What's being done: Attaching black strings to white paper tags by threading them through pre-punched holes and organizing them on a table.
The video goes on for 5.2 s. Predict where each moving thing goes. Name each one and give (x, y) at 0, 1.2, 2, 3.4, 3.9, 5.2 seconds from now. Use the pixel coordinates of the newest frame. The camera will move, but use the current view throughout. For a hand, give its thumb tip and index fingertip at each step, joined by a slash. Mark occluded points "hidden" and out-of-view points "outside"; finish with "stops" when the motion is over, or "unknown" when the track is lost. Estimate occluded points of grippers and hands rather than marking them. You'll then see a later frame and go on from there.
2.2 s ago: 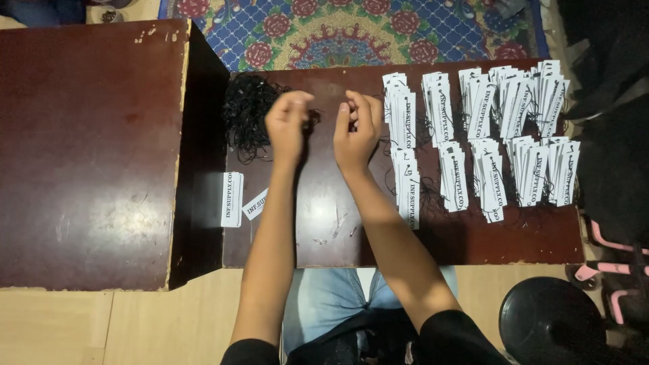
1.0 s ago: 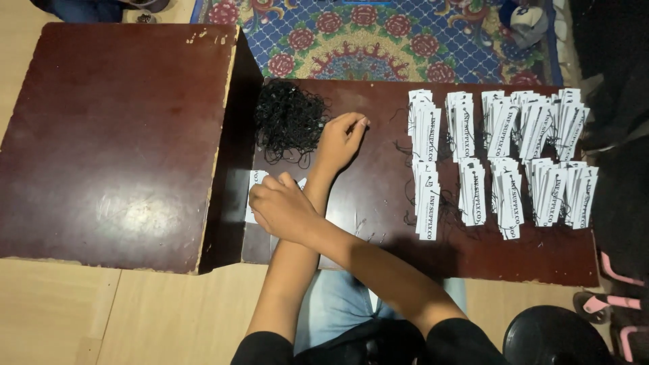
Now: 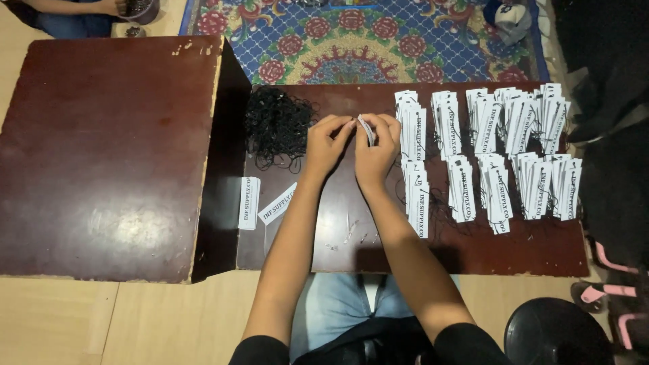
white printed paper tag: (367, 132) (360, 133) (351, 129) (346, 130) (379, 131) (459, 187)
thin black string: (354, 121) (348, 124) (346, 117) (340, 115) hidden hidden
left hand: (353, 124)/(356, 121) (351, 126)/(356, 119) (344, 115)/(347, 116) (338, 113)/(339, 112) (324, 111)/(342, 114) (344, 116)/(350, 123)
right hand: (360, 123)/(362, 120) (353, 126)/(355, 116) (353, 132)/(354, 140) (339, 139)/(345, 128) (368, 138)/(378, 133) (454, 185)/(472, 189)

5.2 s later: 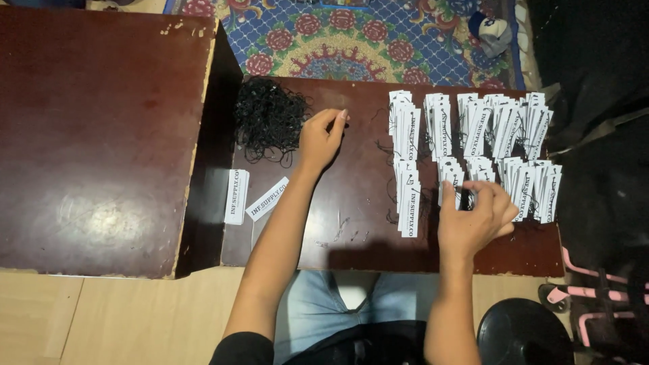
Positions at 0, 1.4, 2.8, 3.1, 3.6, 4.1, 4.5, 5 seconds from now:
thin black string: hidden (326, 116) (337, 123) (339, 128) (340, 117) (332, 137) (329, 139) (324, 141)
left hand: (343, 113)/(348, 120) (316, 103)/(315, 91) (262, 98)/(285, 100) (260, 98)/(282, 99) (338, 110)/(341, 140) (279, 97)/(288, 93) (270, 99)/(278, 96) (276, 99)/(283, 100)
right hand: (446, 185)/(463, 189) (331, 116)/(332, 114) (394, 119)/(394, 113) (390, 117)/(391, 112) (379, 123)/(378, 116) (365, 122)/(364, 117) (365, 121)/(363, 115) (353, 122)/(351, 116)

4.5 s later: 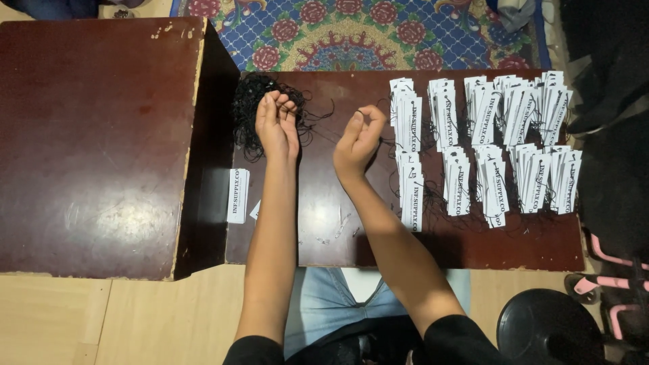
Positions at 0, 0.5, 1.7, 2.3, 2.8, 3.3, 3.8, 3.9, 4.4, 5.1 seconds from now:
thin black string: (327, 136) (322, 138) (326, 129) (335, 126) (335, 119) (326, 116) (327, 113) (324, 114) (319, 117) (312, 117)
left hand: (266, 96)/(275, 93) (272, 97)/(280, 97) (278, 98)/(293, 114) (262, 104)/(264, 99) (298, 102)/(293, 111) (253, 96)/(247, 92) (310, 110)/(319, 108) (283, 99)/(293, 93) (268, 106)/(248, 78) (273, 96)/(270, 83)
right hand: (361, 116)/(359, 109) (349, 117)/(346, 112) (339, 122)/(339, 132) (363, 111)/(354, 116) (371, 111)/(363, 117) (338, 112)/(335, 123) (346, 104)/(340, 106) (337, 107)/(334, 110) (330, 116)/(325, 106) (322, 119)/(316, 113)

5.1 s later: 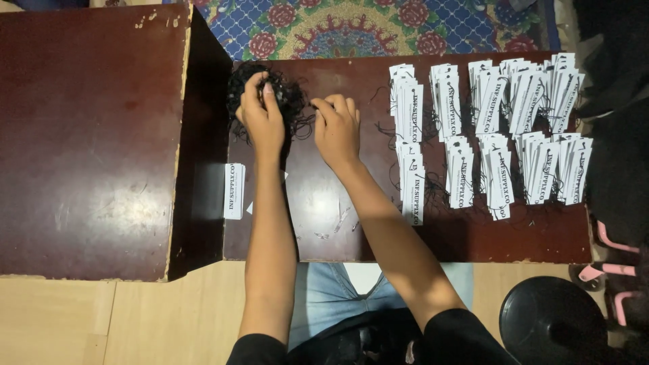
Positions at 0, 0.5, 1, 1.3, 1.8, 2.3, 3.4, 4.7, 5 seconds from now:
thin black string: (309, 109) (312, 109) (312, 107) (307, 106) (304, 108) (303, 104) (331, 117) (342, 138) (336, 143)
left hand: (268, 88)/(265, 75) (292, 95)/(290, 96) (303, 119)/(300, 113) (302, 107)/(302, 112) (297, 99)/(295, 117) (302, 97)/(297, 117) (307, 95)/(311, 87) (343, 109)/(343, 110) (333, 107)/(336, 110)
right hand: (320, 111)/(312, 105) (321, 110)/(316, 105) (320, 112)/(316, 103) (313, 112)/(307, 103) (307, 112)/(306, 113) (308, 111)/(303, 104) (347, 114)/(337, 126) (237, 177)/(240, 166) (241, 211)/(237, 200)

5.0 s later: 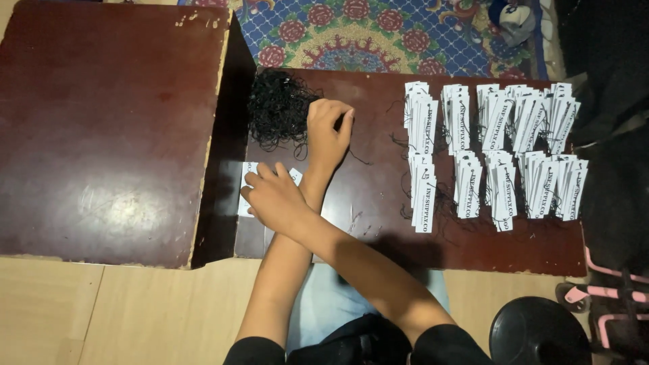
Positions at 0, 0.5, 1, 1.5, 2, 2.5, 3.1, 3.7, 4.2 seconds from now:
white printed paper tag: (248, 189) (246, 192) (262, 157) (370, 120) (364, 118) (364, 115) (365, 116) (366, 116) (372, 110)
thin black string: (352, 144) (350, 145) (346, 144) (346, 138) (351, 131) (352, 129) (350, 135) (351, 136) (355, 133)
left hand: (352, 109)/(353, 113) (351, 111)/(351, 111) (348, 108)/(349, 102) (345, 104)/(349, 97) (351, 109)/(358, 105) (353, 109)/(357, 105) (352, 109)/(358, 103) stops
right hand: (253, 206)/(250, 195) (245, 216)/(252, 209) (268, 150)/(258, 154) (373, 104)/(382, 91) (350, 112)/(356, 106) (354, 111)/(357, 101) (353, 112)/(358, 102) (355, 112)/(360, 103) (365, 107)/(366, 101)

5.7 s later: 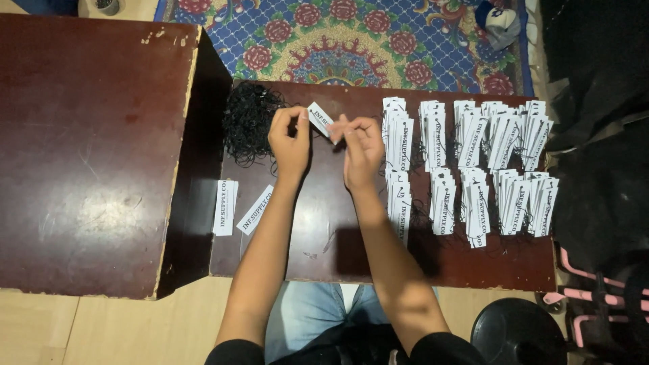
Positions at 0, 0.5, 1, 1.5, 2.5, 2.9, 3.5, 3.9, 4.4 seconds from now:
white printed paper tag: (322, 121) (318, 127) (332, 125) (506, 100) (531, 141) stops
thin black string: (313, 132) (307, 120) (394, 108) (511, 92) hidden hidden hidden hidden hidden
thin black string: hidden hidden hidden hidden (298, 145) (296, 149) (324, 134) (328, 135) (332, 130)
left hand: (304, 112)/(309, 114) (301, 112)/(305, 112) (302, 114)/(312, 116) (310, 119)/(314, 128) (238, 116)/(269, 119) (258, 111)/(285, 120) (314, 117)/(308, 145) (322, 118)/(307, 122) (328, 122)/(327, 110)
right hand: (347, 125)/(349, 126) (323, 134)/(329, 129) (327, 135)/(334, 132) (491, 120)/(504, 118) (307, 151)/(304, 141) (298, 153)/(299, 148) (337, 134)/(332, 129) (347, 133)/(341, 127) (336, 137)/(329, 131)

